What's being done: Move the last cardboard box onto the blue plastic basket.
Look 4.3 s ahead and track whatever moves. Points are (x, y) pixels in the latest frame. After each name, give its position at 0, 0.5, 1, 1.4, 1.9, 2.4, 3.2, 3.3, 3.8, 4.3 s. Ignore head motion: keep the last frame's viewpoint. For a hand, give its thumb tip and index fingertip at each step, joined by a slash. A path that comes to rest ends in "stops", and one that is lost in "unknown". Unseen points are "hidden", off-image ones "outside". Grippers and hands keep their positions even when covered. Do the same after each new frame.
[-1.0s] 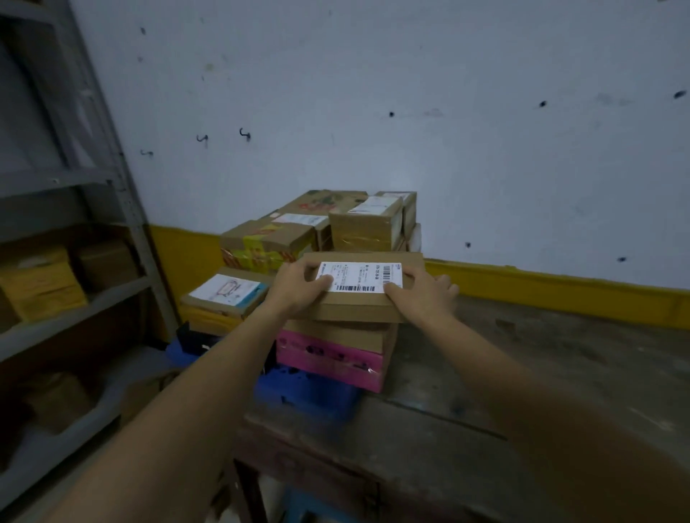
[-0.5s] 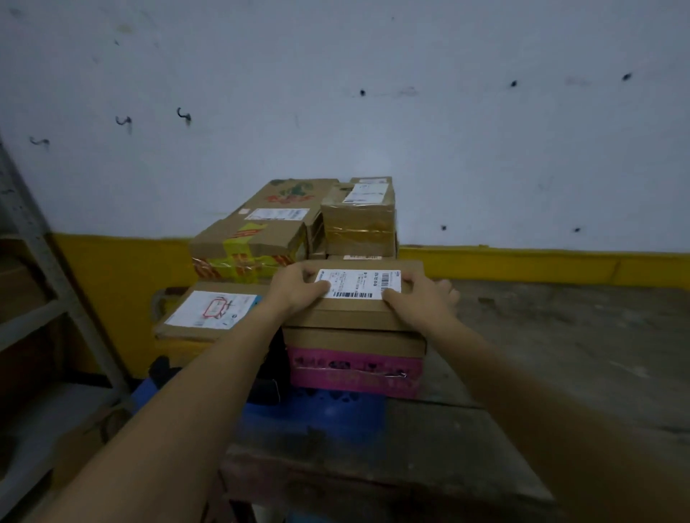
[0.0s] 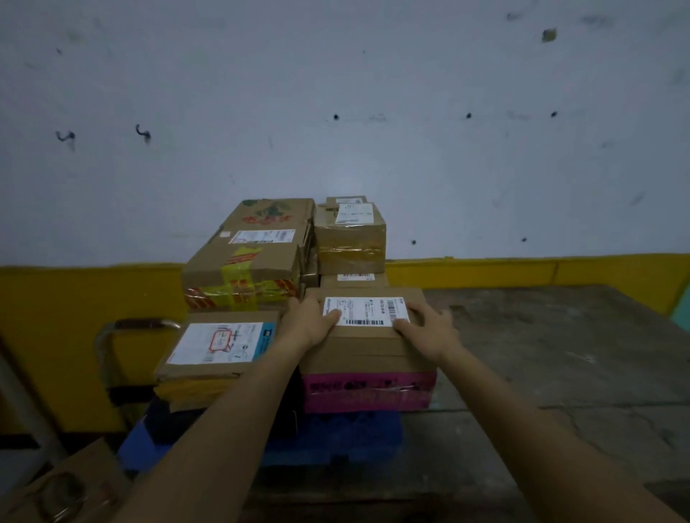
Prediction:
left hand: (339, 308)/(322, 298) (343, 302)/(322, 292) (357, 326)/(325, 296) (333, 375)/(324, 294) (330, 368)/(325, 292) (229, 332)/(198, 321) (230, 317)/(202, 296) (229, 304)/(196, 270) (274, 294)/(264, 252) (272, 269)/(265, 253)
right hand: (393, 317)/(403, 301) (388, 332)/(408, 295) (415, 368)/(407, 299) (413, 360)/(407, 294) (404, 360)/(407, 290) (410, 356)/(401, 290) (395, 344)/(415, 273) (387, 332)/(414, 268) (357, 348)/(364, 298) (348, 290)/(363, 294)

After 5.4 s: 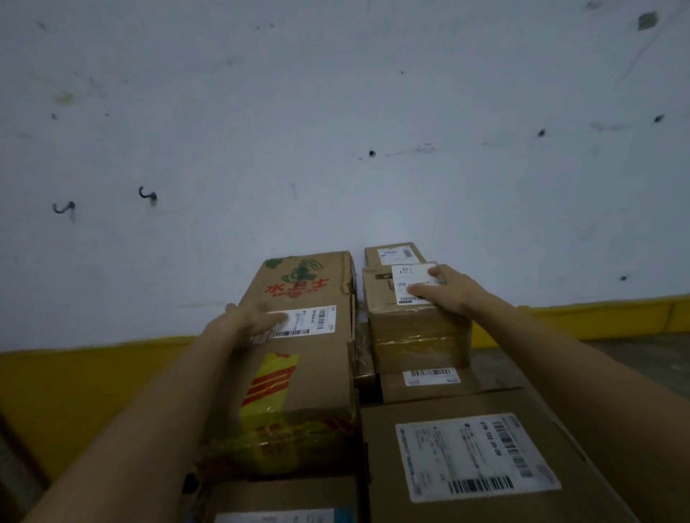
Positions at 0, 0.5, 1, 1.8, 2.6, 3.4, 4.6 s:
right hand: (405, 285)/(428, 268) (409, 285)/(431, 269) (404, 260)/(427, 244) (371, 252)/(394, 259) (365, 251)/(378, 256) (419, 413)/(431, 359) outside/(457, 495)

